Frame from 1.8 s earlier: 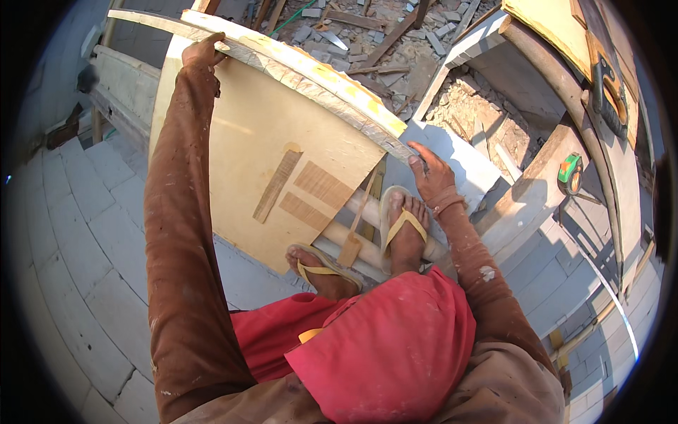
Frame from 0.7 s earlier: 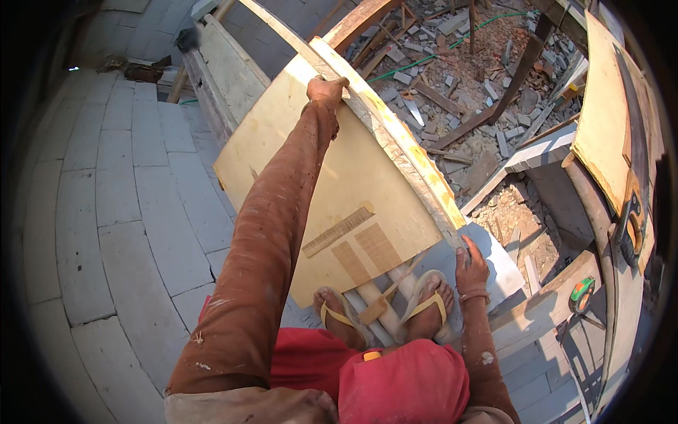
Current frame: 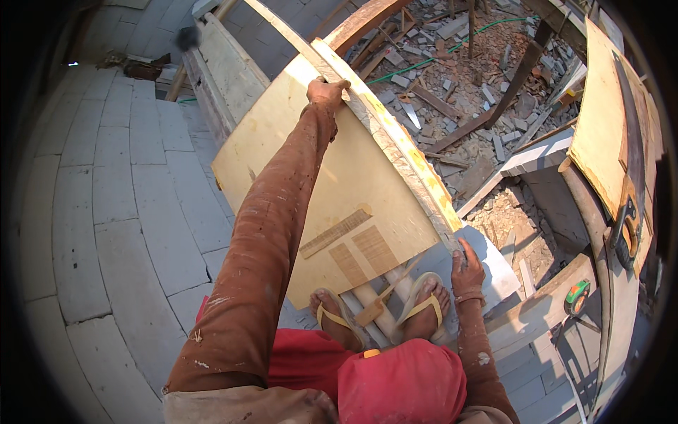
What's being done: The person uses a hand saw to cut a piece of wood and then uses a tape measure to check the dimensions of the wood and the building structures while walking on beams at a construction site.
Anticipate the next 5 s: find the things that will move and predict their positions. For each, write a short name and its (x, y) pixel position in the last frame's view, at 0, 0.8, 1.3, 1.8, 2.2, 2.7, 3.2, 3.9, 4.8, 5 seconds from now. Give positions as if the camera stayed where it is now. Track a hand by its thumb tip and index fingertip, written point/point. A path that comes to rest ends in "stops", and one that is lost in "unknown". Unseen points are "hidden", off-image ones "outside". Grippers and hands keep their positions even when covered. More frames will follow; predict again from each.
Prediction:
long thin wooden strip: (366, 117) (363, 115) (383, 134) (378, 130) (381, 139) (387, 127) (391, 138) stops
hand saw with orange and black handle: (634, 157) (634, 157) (634, 157) (634, 157) (627, 158) (641, 165) (499, 197) (425, 179) (425, 181) (446, 203)
left hand: (350, 85)/(336, 82) (349, 86)/(321, 75) (386, 140)/(346, 88) (387, 141)/(343, 88) (390, 145)/(347, 92) (393, 136)/(353, 84) (356, 86)/(374, 100) (347, 90)/(363, 101) stops
right hand: (458, 252)/(463, 239) (456, 252)/(462, 238) (456, 254)/(462, 241) (572, 237)/(594, 221) (620, 238)/(634, 241) (644, 236)/(643, 228) (556, 330)/(569, 291) (491, 279)/(499, 250) (489, 283)/(498, 250) (499, 304)/(512, 273)

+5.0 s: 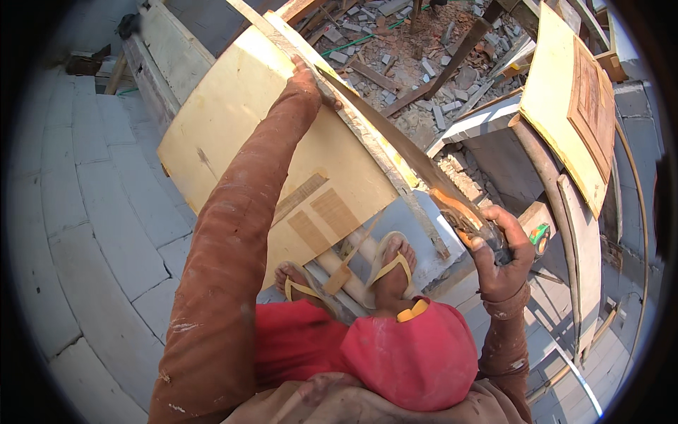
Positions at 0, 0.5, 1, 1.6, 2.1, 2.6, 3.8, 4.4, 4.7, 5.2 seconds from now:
hand saw with orange and black handle: (408, 154) (378, 96) (330, 52) (346, 76) (457, 171) (438, 197) (491, 263) (478, 257) (483, 266) (479, 273)
left hand: (296, 58)/(312, 72) (308, 59)/(314, 70) (309, 60)/(323, 69) (335, 83)/(303, 63) (339, 100)/(303, 65) (335, 97)/(298, 63) (331, 81)/(304, 65) (341, 100)/(304, 64) (341, 105)/(317, 66) (334, 108)/(308, 61)
right hand: (477, 238)/(484, 207) (450, 171)/(453, 139) (390, 90)/(387, 63) (389, 99)/(384, 72) (527, 274)/(539, 248) (505, 282)/(512, 260) (541, 354)/(557, 338) (536, 335)/(543, 321) (540, 334)/(549, 319) (526, 345)/(532, 332)

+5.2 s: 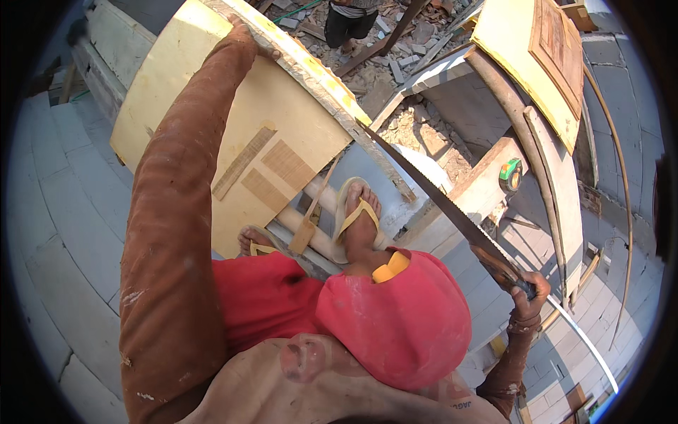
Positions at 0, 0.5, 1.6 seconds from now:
long thin wooden strip: (286, 64) (288, 60) (270, 64)
hand saw with orange and black handle: (450, 210) (563, 144) (547, 59)
left hand: (276, 60)/(248, 20) (280, 43)/(233, 20) (258, 55)/(229, 44)
right hand: (515, 284)/(519, 271) (562, 287)/(569, 266) (353, 14)/(360, 25)

